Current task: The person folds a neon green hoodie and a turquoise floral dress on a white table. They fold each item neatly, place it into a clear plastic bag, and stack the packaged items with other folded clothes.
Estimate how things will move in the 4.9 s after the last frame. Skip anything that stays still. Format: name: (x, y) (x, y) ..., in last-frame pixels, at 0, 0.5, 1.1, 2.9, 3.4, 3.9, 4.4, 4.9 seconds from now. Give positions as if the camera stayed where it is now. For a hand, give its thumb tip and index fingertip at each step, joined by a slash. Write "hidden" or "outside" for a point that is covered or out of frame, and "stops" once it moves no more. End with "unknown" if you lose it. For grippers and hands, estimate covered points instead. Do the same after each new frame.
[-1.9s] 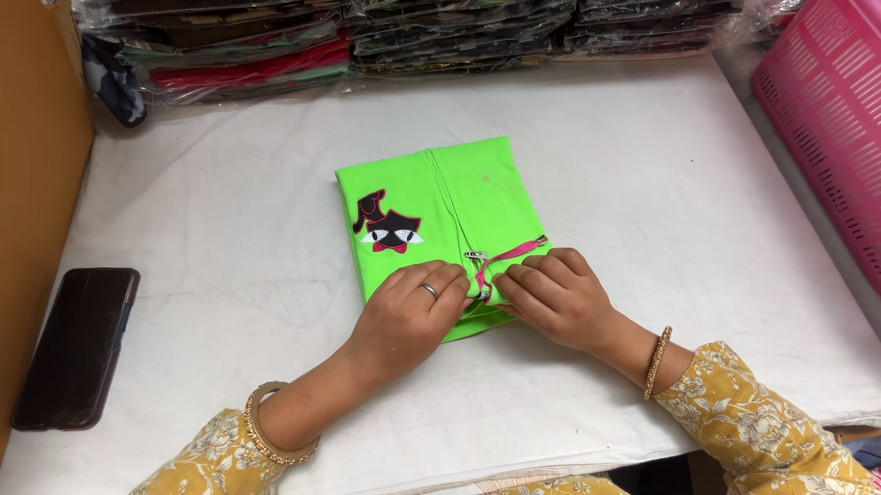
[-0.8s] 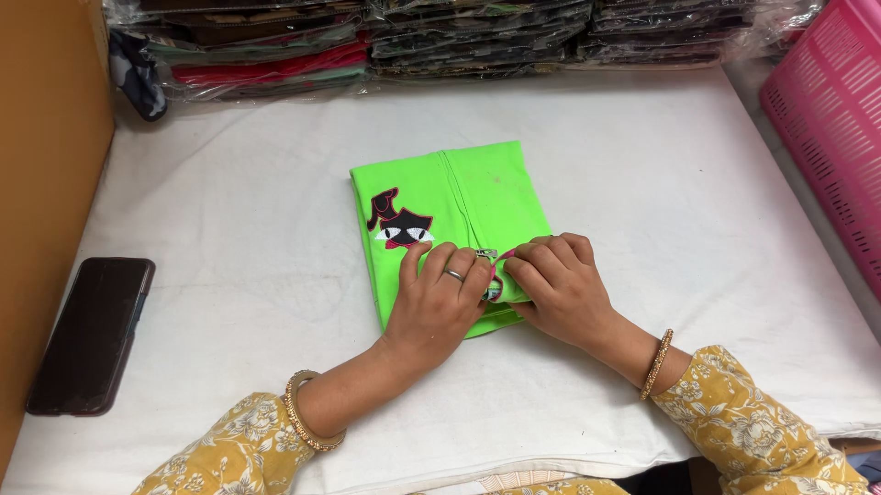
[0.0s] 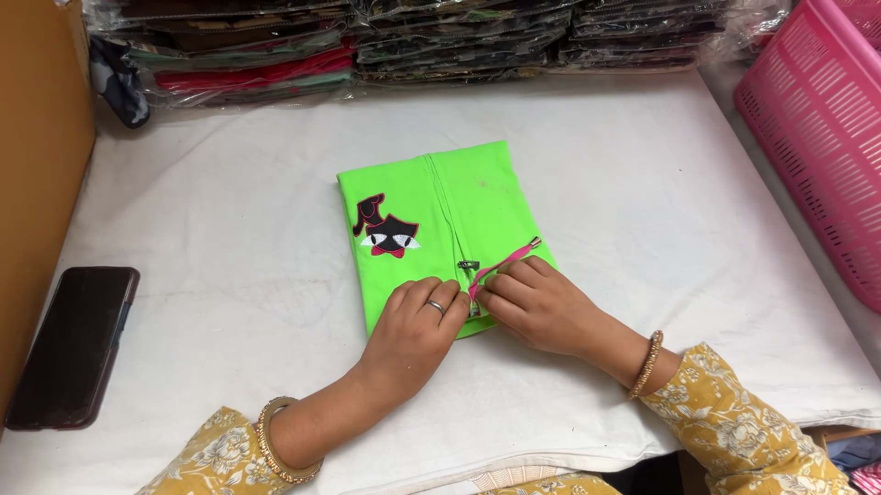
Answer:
clear plastic bag: hidden hidden hidden hidden hidden hidden outside (409, 212)
left hand: (450, 319)/(463, 295) (484, 382)/(495, 297) (420, 270)/(434, 230) (383, 257)/(365, 240) (380, 255)/(357, 225) (377, 253)/(355, 224) (400, 238)/(375, 185) (327, 216)/(267, 166)
right hand: (495, 316)/(484, 298) (554, 318)/(535, 280) (574, 265)/(552, 257) (670, 161)/(674, 126) unknown

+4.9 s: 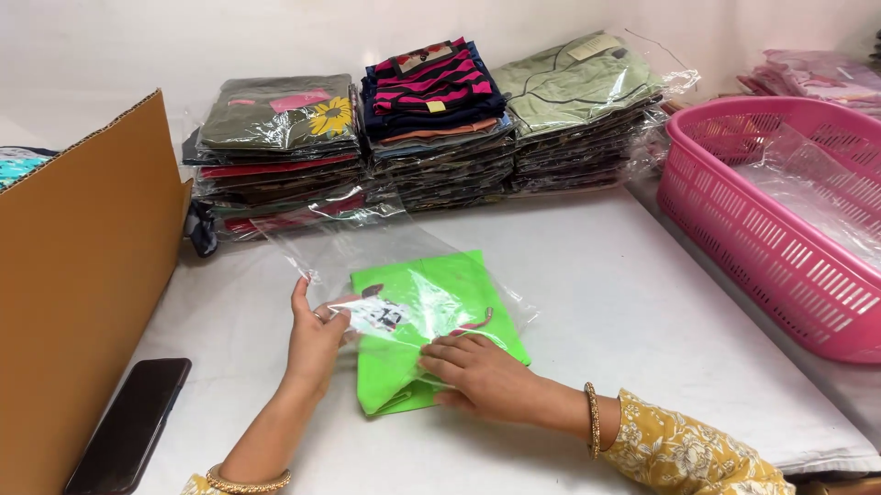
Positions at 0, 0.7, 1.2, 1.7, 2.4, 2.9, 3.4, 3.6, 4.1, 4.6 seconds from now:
neon green hoodie: (434, 330) (434, 330) (437, 323) (440, 318) (424, 296) (523, 256) (559, 217) (559, 220) (531, 250) (499, 426)
clear plastic bag: (392, 282) (335, 271) (270, 313) (270, 313) (270, 313) (305, 313) (417, 274) (427, 295) (421, 296) (401, 281)
left hand: (346, 309)/(305, 278) (378, 371)/(389, 327) (362, 342)/(366, 312) (394, 349)/(374, 314) (426, 336)/(439, 298) (338, 404)/(347, 352) (464, 350)/(465, 331) (450, 389)/(464, 347) (432, 374)/(446, 362) (415, 355)/(465, 310)
right hand: (443, 404)/(419, 356) (533, 261)/(532, 254) (481, 309)/(492, 279) (487, 313)/(474, 286) (449, 350)/(463, 301) (554, 274)/(553, 271) (594, 252)/(596, 244) (595, 257)/(595, 247) (590, 300)/(588, 278) (571, 418)/(568, 400)

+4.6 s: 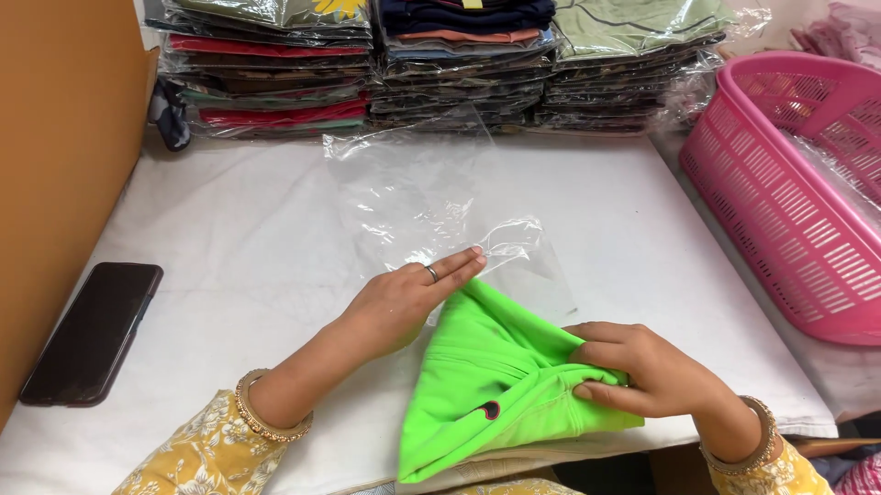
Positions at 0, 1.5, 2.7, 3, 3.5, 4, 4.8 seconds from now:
neon green hoodie: (502, 385) (500, 275) (463, 243) (457, 241) (422, 247) (517, 219) (463, 240)
clear plastic bag: (440, 220) (420, 169) (426, 151) (459, 170) (369, 188) (527, 228) (468, 238)
left hand: (417, 298)/(482, 258) (467, 307)/(512, 271) (407, 236)/(443, 219) (463, 279)/(498, 257) (412, 229)/(474, 200) (419, 276)/(429, 284) (477, 327)/(495, 314)
right hand: (581, 387)/(578, 367) (555, 299)/(539, 295) (500, 314)/(514, 288) (501, 329)/(512, 302) (494, 351)/(496, 331) (559, 296)/(543, 266) (508, 275)/(518, 242)

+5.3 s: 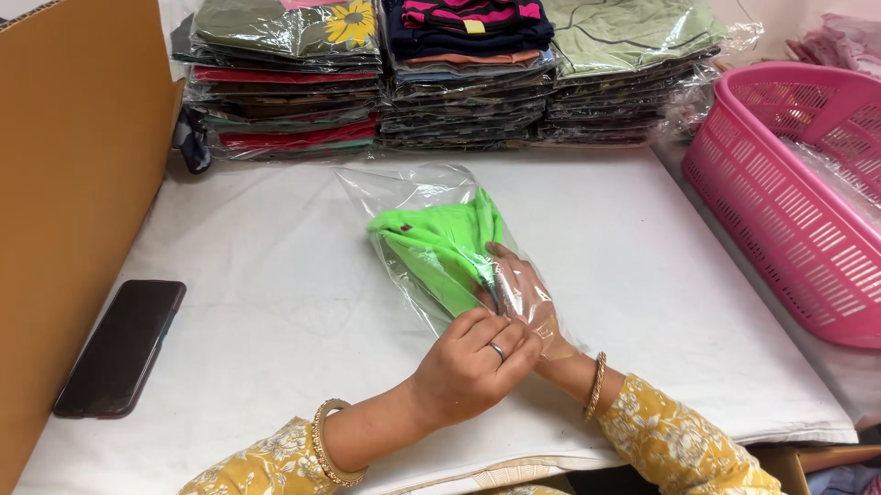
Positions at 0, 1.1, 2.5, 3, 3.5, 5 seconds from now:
neon green hoodie: (443, 250) (445, 268) (452, 265) (424, 235) (411, 248) (428, 243)
clear plastic bag: (452, 254) (447, 262) (457, 272) (445, 265) (436, 277) (469, 257)
left hand: (519, 352)/(533, 332) (534, 351)/(547, 324) (535, 383)/(548, 348) (522, 388)/(532, 365) (543, 393)/(539, 355) (346, 205)/(331, 201)
right hand: (479, 298)/(487, 264) (427, 222)/(445, 194) (439, 326)/(419, 286) (412, 308)/(390, 264) (445, 302)/(441, 259) (401, 189)/(415, 179)

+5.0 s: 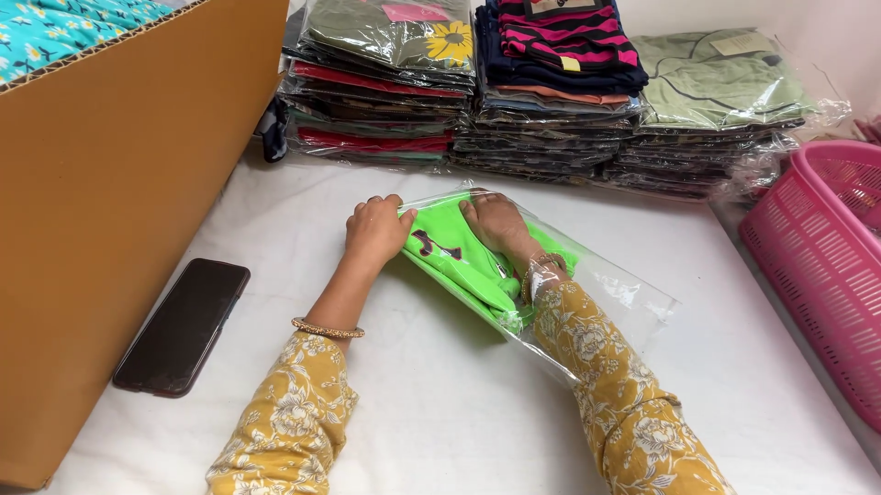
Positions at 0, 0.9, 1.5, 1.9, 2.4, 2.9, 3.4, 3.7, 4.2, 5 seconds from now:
clear plastic bag: (523, 282) (513, 317) (524, 307) (524, 307) (524, 307) (489, 300) stops
left hand: (413, 213)/(397, 206) (406, 211)/(382, 193) outside outside/(553, 411) outside/(563, 489) (450, 255)/(444, 208) (449, 266)/(443, 214) stops
right hand: (463, 205)/(474, 197) (507, 337)/(504, 283) (513, 344)/(496, 304) (509, 331)/(491, 296) (509, 339)/(499, 282) (524, 335)/(519, 293) (522, 303)/(507, 281) (507, 309)/(504, 278) (512, 310)/(505, 284) (514, 301)/(504, 282)

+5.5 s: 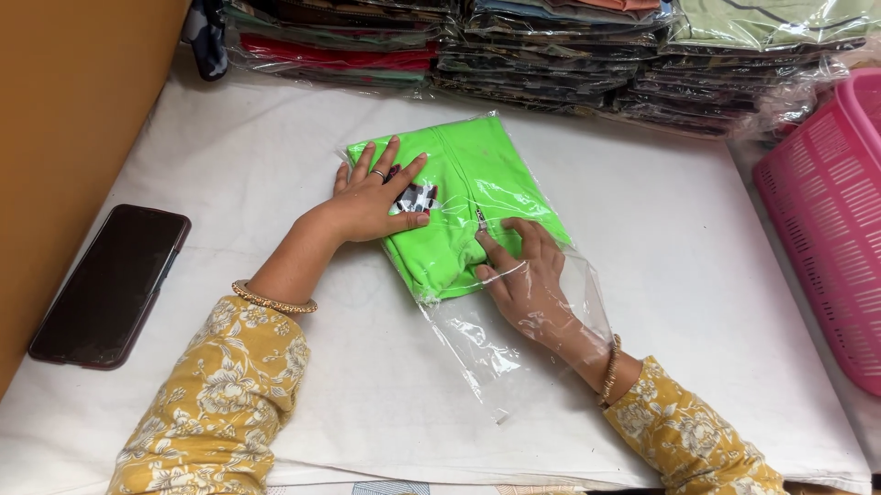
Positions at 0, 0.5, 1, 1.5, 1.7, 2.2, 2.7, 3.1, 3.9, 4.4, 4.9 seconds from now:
neon green hoodie: (454, 206) (452, 207) (455, 207) (454, 209) (457, 206) (456, 222) (456, 222) (456, 222) (444, 208) (479, 192) (562, 236)
clear plastic bag: (475, 258) (472, 261) (475, 265) (474, 265) (482, 258) (477, 265) (495, 280) (500, 311) (448, 265) (474, 250) (531, 296)
left hand: (426, 225)/(423, 157) (426, 225)/(422, 158) (481, 244)/(487, 201) (453, 204)/(476, 182) (444, 211)/(464, 180) (469, 231)/(486, 208) (485, 352)/(519, 288) (503, 232)/(501, 205) (411, 199)/(389, 152) (433, 221)/(407, 160) (633, 215)/(658, 136)
right hand: (482, 271)/(480, 240) (488, 274)/(493, 238) (498, 282)/(493, 231) (481, 272)/(465, 244) (487, 267)/(479, 244) (450, 354)/(438, 279) (512, 442)/(493, 370) (598, 194)/(579, 106) (498, 223)/(492, 189) (620, 238)/(608, 226) (614, 250)/(607, 235)

